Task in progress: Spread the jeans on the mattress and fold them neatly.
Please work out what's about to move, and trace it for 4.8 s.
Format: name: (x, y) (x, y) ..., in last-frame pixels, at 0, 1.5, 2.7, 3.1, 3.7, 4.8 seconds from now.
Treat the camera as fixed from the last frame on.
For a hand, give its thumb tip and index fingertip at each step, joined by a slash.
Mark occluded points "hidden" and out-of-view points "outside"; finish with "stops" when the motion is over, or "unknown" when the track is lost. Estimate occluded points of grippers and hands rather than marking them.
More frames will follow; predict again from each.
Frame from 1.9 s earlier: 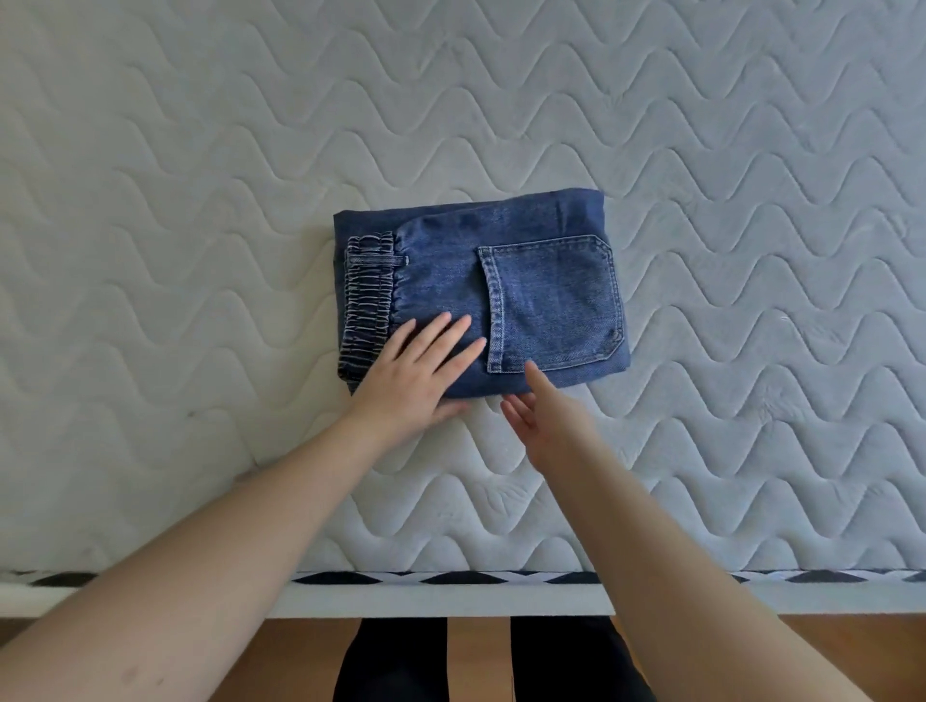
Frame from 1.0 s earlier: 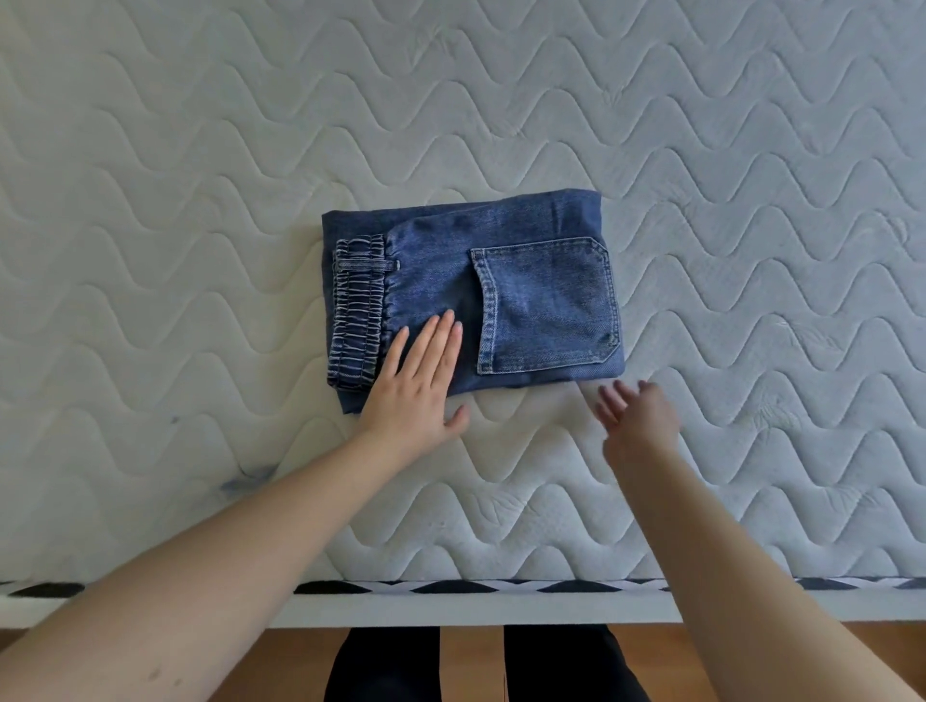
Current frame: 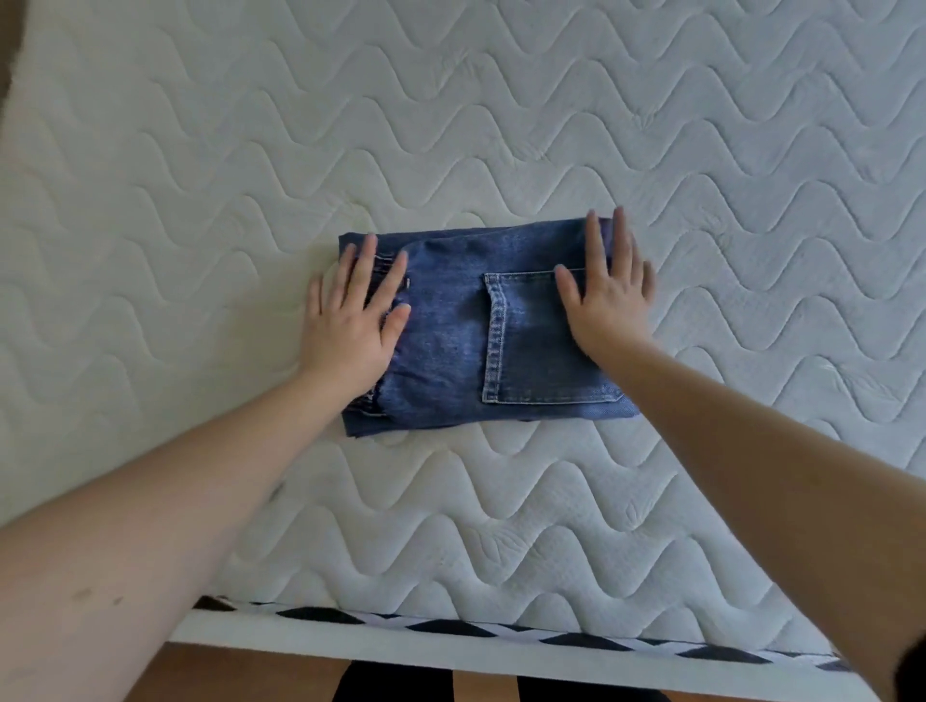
folded blue jeans: (488, 324) outside hidden hidden hidden outside
right hand: (561, 266)/(595, 217) outside unknown

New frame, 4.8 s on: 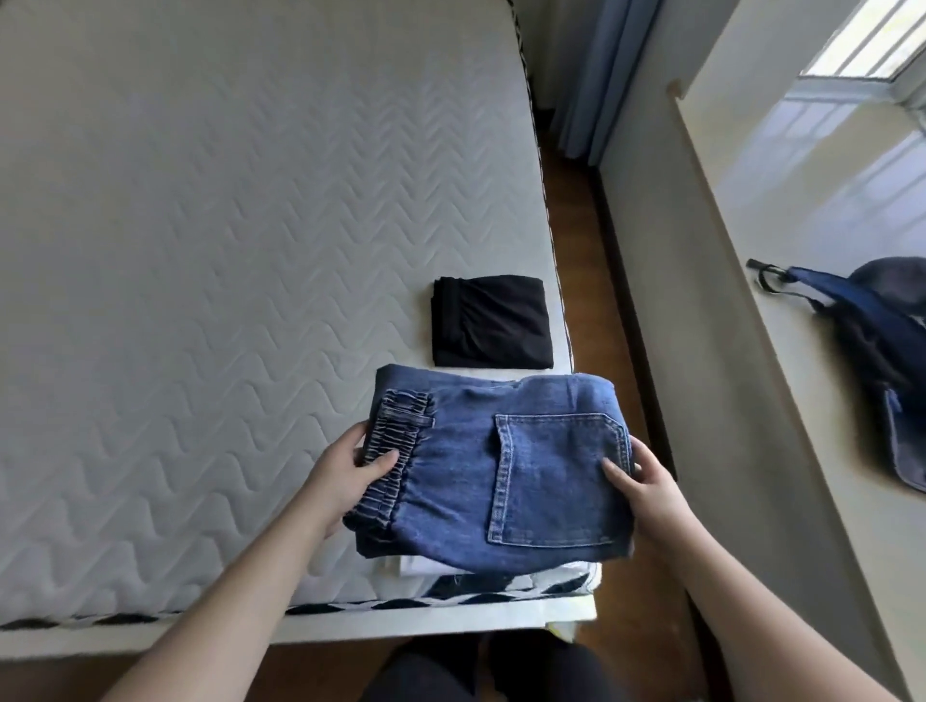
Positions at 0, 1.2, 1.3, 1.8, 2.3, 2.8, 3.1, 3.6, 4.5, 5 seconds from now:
folded blue jeans: (495, 470) (485, 435) (485, 435) (485, 435) (485, 435) (485, 435) (485, 435) (485, 435) (485, 427) (491, 340)
folded black shorts: (492, 321) (492, 321) (492, 321) (494, 322) (495, 322) (498, 425) (498, 419) (497, 431) (503, 424) (509, 332)
left hand: (398, 454)/(391, 424) (423, 359)/(407, 350) (434, 326)/(417, 328) (468, 316)/(460, 322) (452, 325)/(438, 299) (462, 418)/(429, 397) (464, 402)/(433, 392) (423, 388)/(394, 390) (427, 412)/(412, 397) (429, 325)/(422, 315)
right hand: (597, 461)/(600, 436) (558, 360)/(569, 356) (552, 343)/(563, 340) (535, 330)/(542, 326) (547, 331)/(552, 319) (551, 432)/(556, 418) (541, 389)/(550, 382) (544, 404)/(564, 397) (547, 405)/(554, 399) (551, 318)/(558, 315)

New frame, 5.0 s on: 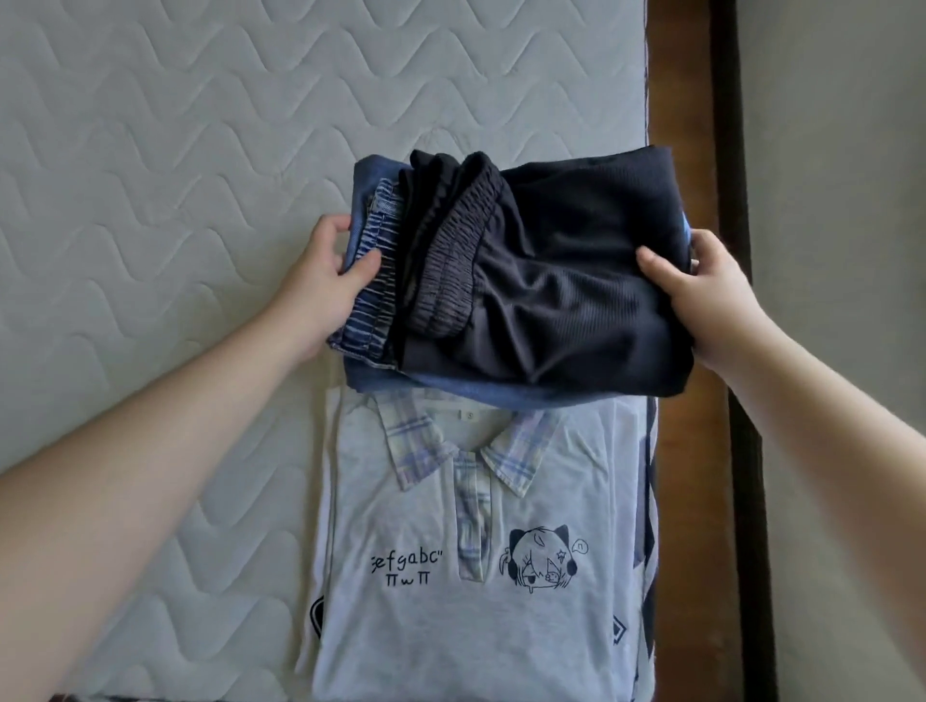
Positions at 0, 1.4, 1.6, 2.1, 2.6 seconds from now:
folded blue jeans: (503, 290) (502, 265) stops
folded black shorts: (541, 272) (532, 251) stops
left hand: (377, 252)/(363, 229) (428, 204)/(413, 165) (539, 213)/(533, 173) (488, 221)/(474, 166) (498, 223)/(486, 167)
right hand: (639, 249)/(653, 240) (606, 245)/(652, 196) (569, 226)/(589, 174) (571, 224)/(598, 177) (577, 220)/(602, 172)

